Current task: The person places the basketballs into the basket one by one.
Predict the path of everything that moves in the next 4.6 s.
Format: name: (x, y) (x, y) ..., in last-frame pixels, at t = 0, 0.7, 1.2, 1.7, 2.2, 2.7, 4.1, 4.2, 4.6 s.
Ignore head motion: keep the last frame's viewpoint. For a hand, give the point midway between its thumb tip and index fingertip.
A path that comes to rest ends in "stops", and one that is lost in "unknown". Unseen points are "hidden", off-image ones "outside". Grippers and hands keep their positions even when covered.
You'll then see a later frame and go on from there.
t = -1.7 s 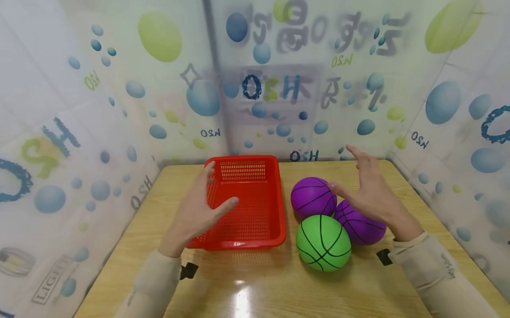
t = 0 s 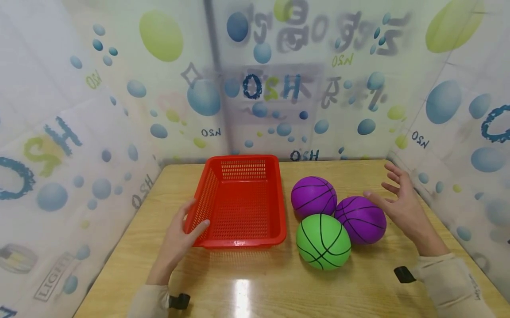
purple basketball: (361, 220) (361, 220) (361, 220) (364, 216) (370, 204) (360, 185) (278, 170) (273, 170) (255, 180)
right hand: (373, 177) (361, 201) (356, 208) (361, 204) (367, 192) (357, 172) (277, 157) (272, 158) (253, 168)

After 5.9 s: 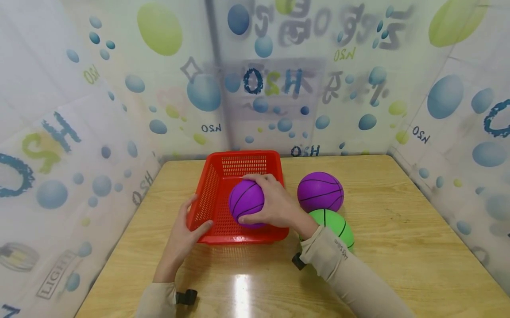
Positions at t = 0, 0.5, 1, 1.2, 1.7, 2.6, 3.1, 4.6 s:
purple basketball: (250, 204) (247, 216) (247, 215) (244, 213) (249, 201) stops
right hand: (237, 198) (238, 214) (240, 213) (241, 211) (250, 186) (321, 139) (337, 147) (335, 206)

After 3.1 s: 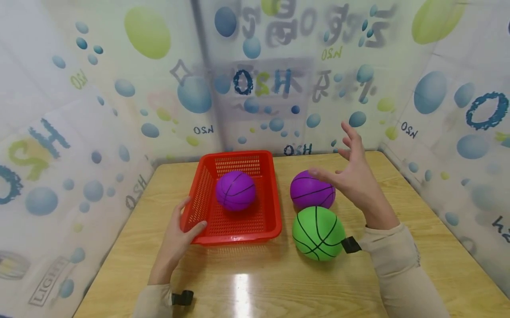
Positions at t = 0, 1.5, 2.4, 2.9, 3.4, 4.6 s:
green basketball: (319, 233) (319, 233) (318, 232) (318, 232) (319, 232) (318, 216)
right hand: (324, 145) (325, 203) (316, 221) (312, 223) (313, 224) (314, 208)

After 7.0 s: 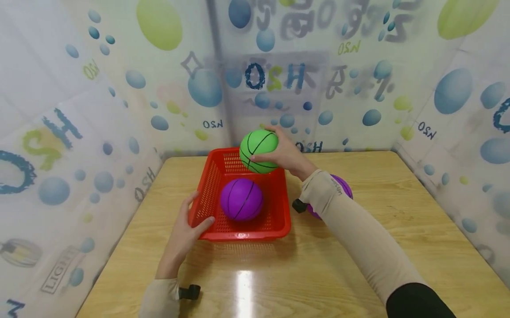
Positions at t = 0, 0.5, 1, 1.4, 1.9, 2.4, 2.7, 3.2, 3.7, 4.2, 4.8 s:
green basketball: (260, 151) (252, 178) stops
right hand: (254, 142) (258, 150) (260, 149) (265, 144) (273, 129) (290, 107) (306, 95) (326, 89) (337, 115) (340, 146) (330, 170)

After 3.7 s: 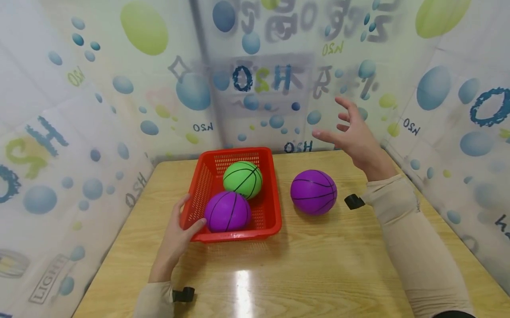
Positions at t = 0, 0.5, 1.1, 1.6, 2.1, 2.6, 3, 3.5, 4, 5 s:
purple basketball: (314, 193) (314, 193) (314, 193) (312, 191) (312, 191) (312, 191) (312, 191) (312, 183) (310, 172) (288, 143)
right hand: (321, 114) (326, 145) (318, 168) (311, 178) (309, 180) (311, 180) (313, 180) (314, 173) (314, 159) (294, 131)

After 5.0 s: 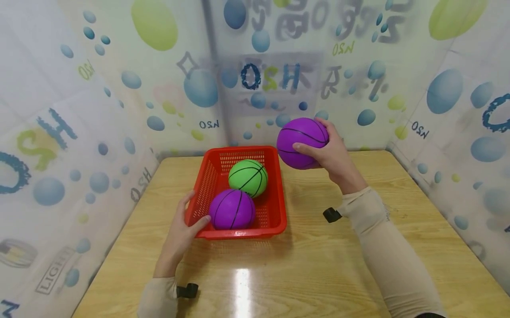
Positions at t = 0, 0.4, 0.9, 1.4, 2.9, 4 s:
purple basketball: (303, 143) (282, 142) (258, 145) (234, 148) (213, 166) (222, 151)
right hand: (302, 131) (280, 130) (254, 131) (229, 136) (229, 145) (254, 143)

